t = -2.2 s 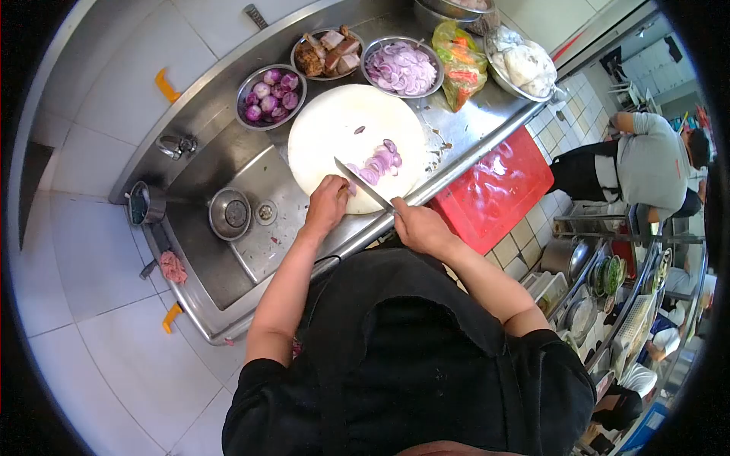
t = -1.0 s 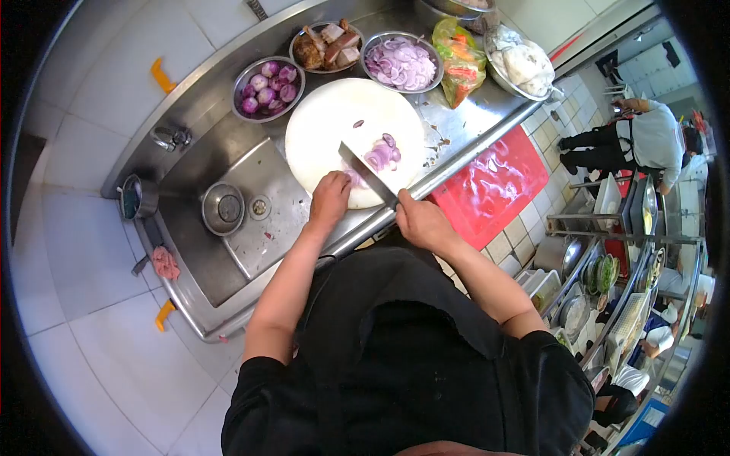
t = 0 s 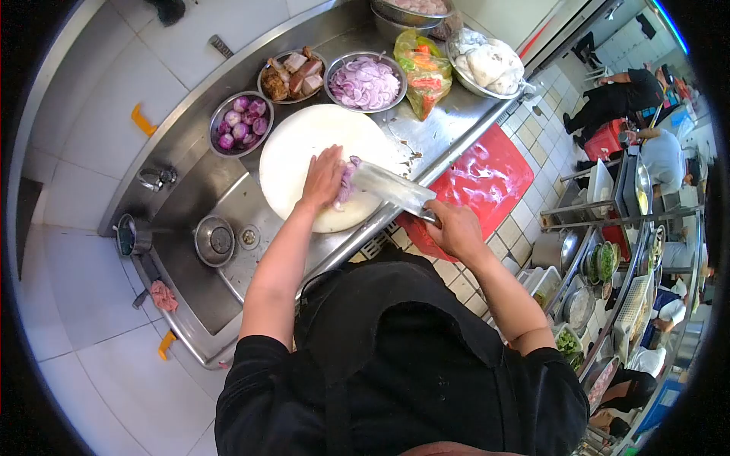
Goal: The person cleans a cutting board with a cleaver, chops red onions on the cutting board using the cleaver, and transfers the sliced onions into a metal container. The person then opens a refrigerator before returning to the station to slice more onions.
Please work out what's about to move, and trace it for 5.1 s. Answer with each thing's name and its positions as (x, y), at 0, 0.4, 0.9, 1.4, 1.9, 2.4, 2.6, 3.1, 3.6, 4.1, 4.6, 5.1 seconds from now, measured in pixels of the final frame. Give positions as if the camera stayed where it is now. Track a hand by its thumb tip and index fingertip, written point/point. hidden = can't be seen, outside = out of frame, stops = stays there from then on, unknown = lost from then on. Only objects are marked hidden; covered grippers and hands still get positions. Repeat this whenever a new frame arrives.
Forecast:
cleaver with wooden handle: (398, 192) (388, 183) (355, 208) (403, 88) (424, 129) (361, 157) (344, 153) stops
bunch of red onion slices: (347, 180) (359, 177) (331, 164) (363, 70) hidden hidden hidden hidden hidden hidden hidden hidden
small steel cup: hidden hidden hidden hidden hidden hidden hidden hidden hidden outside (426, 135) (416, 120)
left hand: (343, 162)/(337, 143) (374, 186)/(349, 149) (339, 159)/(326, 148) (364, 66)/(358, 57) (283, 81)/(277, 76) (231, 133)/(229, 131) (231, 131)/(230, 130) (237, 138)/(225, 129) (241, 137)/(235, 139) (226, 125)/(227, 131) (281, 183)/(272, 182) (296, 203)/(282, 193)
right hand: (430, 223)/(428, 207) (405, 196)/(403, 197) (360, 204)/(365, 210) (411, 90)/(411, 91) (438, 138)/(437, 138) (381, 184)/(375, 167) (362, 166)/(359, 146) unknown

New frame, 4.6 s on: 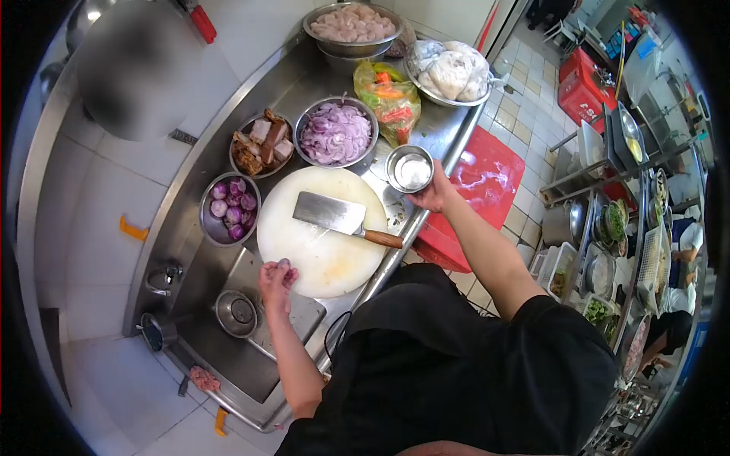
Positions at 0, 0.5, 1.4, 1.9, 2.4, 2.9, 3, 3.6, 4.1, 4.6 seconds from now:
cleaver with wooden handle: (338, 217) (338, 217) (358, 257) (357, 257) (378, 248) (368, 247) (365, 252) (362, 254) (384, 233) (390, 226)
small steel cup: (409, 169) (395, 159) (386, 170) stops
peeled red onion: (285, 271) (290, 279) (333, 258) (334, 255) (334, 255) (344, 251) (343, 252) (344, 250) (345, 244) (359, 212)
left hand: (283, 261)/(275, 261) (304, 277)/(288, 271) (336, 261)/(329, 252) (337, 262)/(327, 251) (338, 264)/(334, 243) (349, 258)/(336, 246) (346, 257)/(336, 247) (347, 255)/(338, 248) (354, 253)/(323, 227) (371, 218)/(353, 204)
right hand: (428, 154)/(407, 164) (400, 167)/(410, 159) (391, 273)/(392, 267) (391, 275)/(390, 269) (407, 266)/(411, 260) (400, 266)/(400, 260) (399, 270)/(398, 261) (398, 270)/(395, 264) (410, 249)/(413, 243) (411, 243)/(410, 245)

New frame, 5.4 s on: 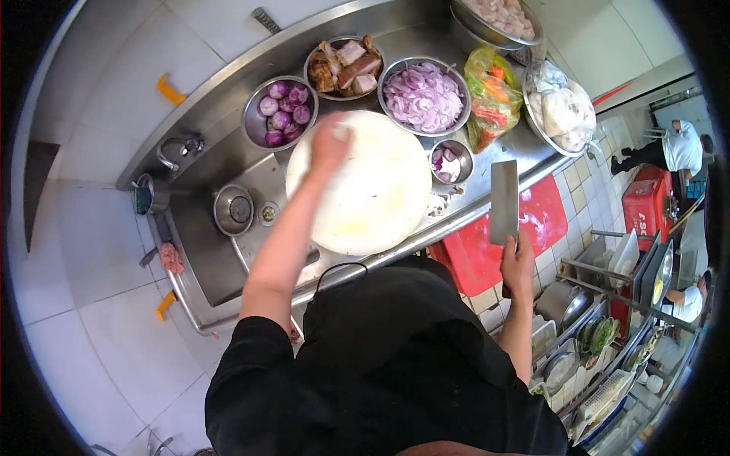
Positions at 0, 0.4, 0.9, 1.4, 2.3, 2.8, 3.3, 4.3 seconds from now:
cleaver with wooden handle: (504, 210) (492, 217) (393, 219) (380, 228) (397, 219) (391, 230) (392, 232) (384, 231)
left hand: (348, 127)/(344, 113) (284, 138)/(273, 127) (373, 220)/(361, 198) (367, 223)/(362, 210) (373, 211)/(364, 201) (369, 217)/(367, 203) (368, 217)/(364, 199) (366, 221)/(363, 208)
right hand: (510, 235)/(508, 237) (498, 249)/(497, 247) (418, 250)/(421, 242) (408, 261)/(411, 255) (415, 249)/(421, 244) (414, 263)/(418, 256) (419, 262)/(422, 255) (409, 261)/(412, 255)

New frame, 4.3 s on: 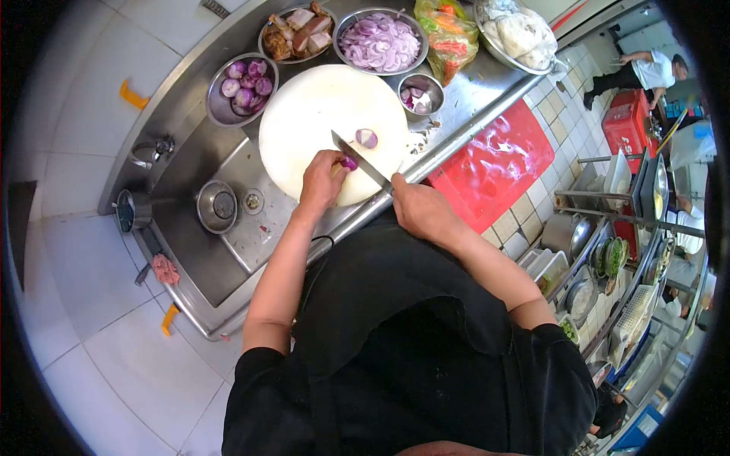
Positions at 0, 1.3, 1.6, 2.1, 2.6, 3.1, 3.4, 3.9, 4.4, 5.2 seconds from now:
cleaver with wooden handle: (367, 166) (438, 118) (453, 105) (480, 119) (413, 152) (372, 165) (368, 167) (378, 167) (382, 167) (389, 158)
peeled red onion: (348, 163) (345, 157) (367, 139) (367, 139) (346, 156) (346, 159) (348, 157) (346, 159) (350, 158) (354, 160)
left hand: (348, 167)/(342, 154) (354, 159)/(345, 148) (347, 142)/(342, 139) (402, 96)/(396, 86) (354, 164)/(342, 146) (349, 164)/(342, 152) (347, 164)/(341, 153) (342, 165)/(338, 150) (357, 164)/(347, 148) (353, 162)/(353, 150)
right hand: (400, 191)/(402, 186) (457, 153)/(461, 150) (467, 132)/(472, 131) (488, 145)/(490, 146) (440, 173)/(443, 167) (407, 188)/(407, 181) (407, 194)/(406, 186) (414, 195)/(417, 187) (408, 193)/(412, 186) (417, 185)/(421, 180)

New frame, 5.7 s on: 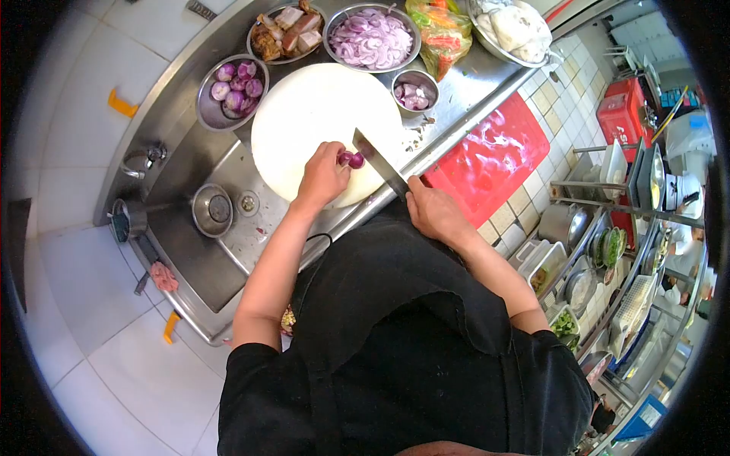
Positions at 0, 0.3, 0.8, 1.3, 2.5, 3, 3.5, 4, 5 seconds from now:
cleaver with wooden handle: (383, 166) (379, 163) (371, 164) (363, 166) (443, 122) (482, 133) (451, 136) (405, 150) (358, 171)
peeled red onion: (350, 160) (349, 162) (348, 161) (347, 162) (408, 94) hidden hidden hidden hidden
peeled red onion: hidden hidden hidden hidden hidden hidden hidden (235, 99) (343, 165)
left hand: (347, 163)/(346, 148) (351, 169)/(342, 154) (348, 166)/(341, 154) (348, 167)/(342, 155) (415, 102)/(409, 80) (241, 80)/(229, 77) (228, 77)/(218, 62) (257, 100)/(237, 104) (346, 177)/(333, 160)
right hand: (411, 193)/(417, 188) (408, 192)/(412, 186) (404, 190)/(406, 184) (398, 197)/(398, 190) (456, 150)/(458, 150) (490, 158)/(491, 163) (468, 163)/(471, 164) (433, 173)/(439, 173) (393, 195)/(396, 191)

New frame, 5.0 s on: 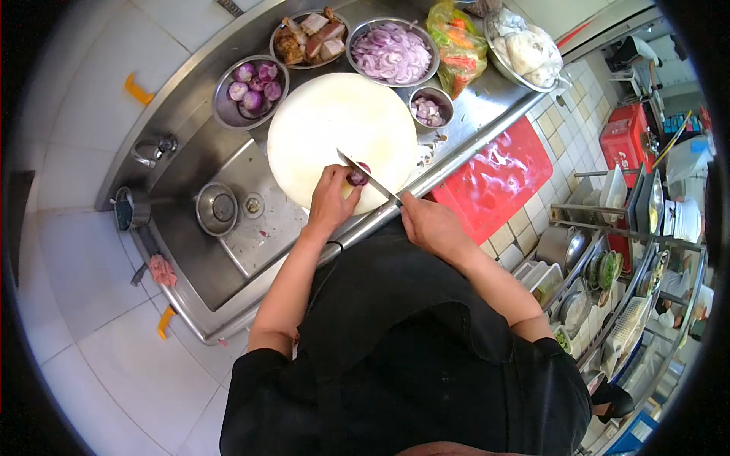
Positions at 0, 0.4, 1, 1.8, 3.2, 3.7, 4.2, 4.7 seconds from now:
cleaver with wooden handle: (374, 181) (370, 182) (381, 173) (384, 184) (383, 180) (377, 179) (406, 168) (490, 166)
peeled red onion: (358, 174) (358, 174) (360, 171) (357, 171) (363, 171) (362, 172) (364, 170) (396, 125)
left hand: (360, 186)/(349, 168) (357, 184)/(351, 170) (361, 178)/(354, 161) (356, 176)/(353, 163) (363, 178)/(355, 163) (359, 178)/(354, 166) (373, 178)/(357, 153) (409, 133)/(395, 112)
right hand: (406, 207)/(410, 203) (409, 213)/(408, 204) (404, 195)/(410, 189) (415, 213)/(417, 207) (414, 208)/(416, 201) (410, 210)/(410, 203) (432, 196)/(438, 191) (496, 194)/(498, 197)

